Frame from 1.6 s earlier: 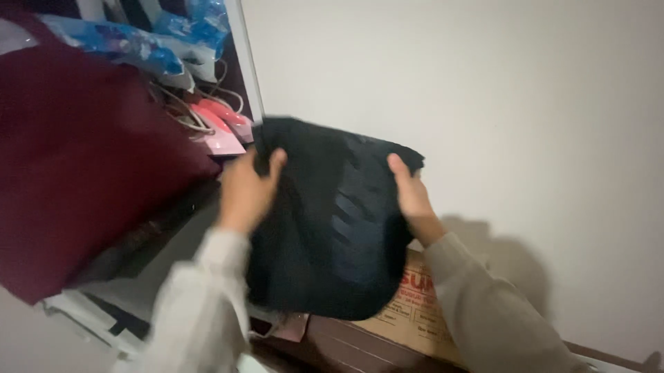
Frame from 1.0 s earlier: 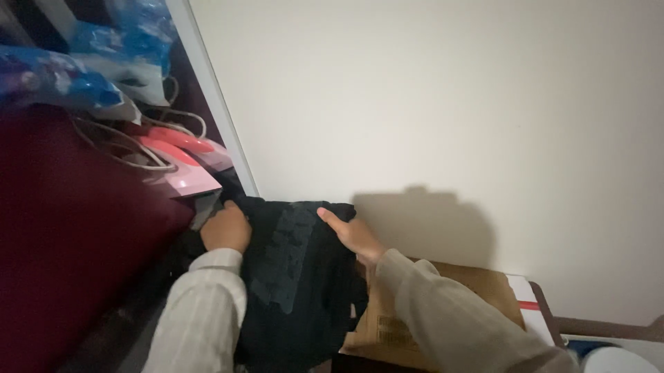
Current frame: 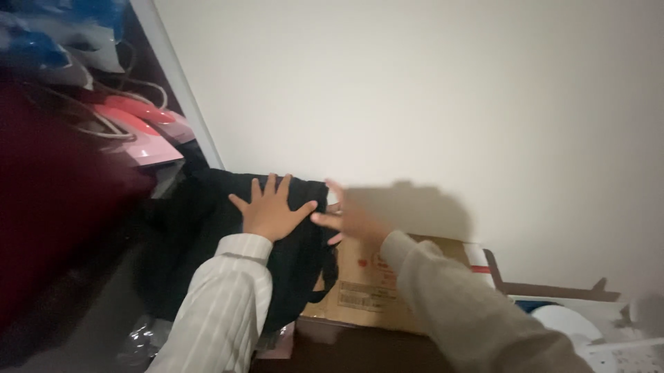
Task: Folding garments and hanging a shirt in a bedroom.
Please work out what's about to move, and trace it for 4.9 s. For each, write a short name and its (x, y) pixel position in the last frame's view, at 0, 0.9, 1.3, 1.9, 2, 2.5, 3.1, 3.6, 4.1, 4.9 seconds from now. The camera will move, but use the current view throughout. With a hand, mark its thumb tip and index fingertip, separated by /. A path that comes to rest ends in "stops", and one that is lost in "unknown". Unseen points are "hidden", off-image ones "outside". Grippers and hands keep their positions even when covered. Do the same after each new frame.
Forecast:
black fabric bag: (233, 249) (257, 246) (257, 246) (257, 246) (257, 246) (257, 246) (257, 246) (257, 246) hidden hidden
left hand: (315, 205)/(285, 175) (435, 269)/(416, 236) (480, 297)/(455, 262) (490, 310)/(459, 255) (494, 309)/(462, 256) (460, 283)/(441, 246) (354, 350)/(327, 320) outside unknown
right hand: (314, 217)/(331, 185) (440, 239)/(442, 240) (469, 257)/(486, 249) (474, 242)/(474, 264) (478, 242)/(474, 263) (446, 248)/(446, 249) (340, 333)/(329, 331) outside unknown

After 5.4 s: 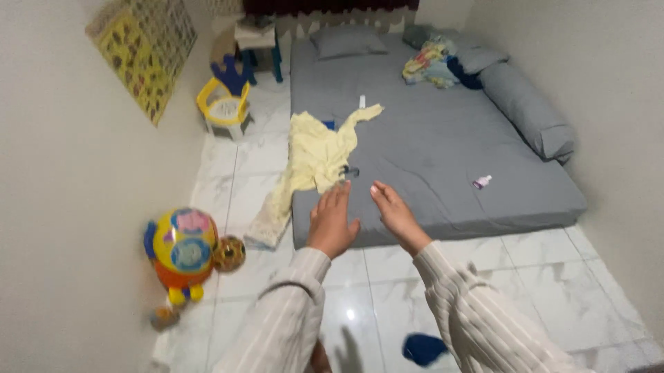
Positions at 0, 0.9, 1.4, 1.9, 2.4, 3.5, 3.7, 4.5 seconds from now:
pale yellow shirt on blue hanger: (317, 153) (317, 153) (317, 153) (322, 150) (323, 147) (322, 90) (318, 96) (281, 75)
left hand: (358, 225)/(347, 184) (333, 133)/(328, 114) (331, 152)/(328, 141) (328, 163)/(326, 155) (329, 157)/(327, 151) (307, 55)/(311, 38) (302, 61)/(302, 60) (262, 15)/(258, 16)
right hand: (376, 190)/(374, 186) (345, 110)/(351, 115) (339, 138)/(342, 145) (331, 183)/(329, 182) (334, 172)/(335, 171) (330, 69)/(331, 67) (325, 60)/(327, 58) (282, 17)/outside

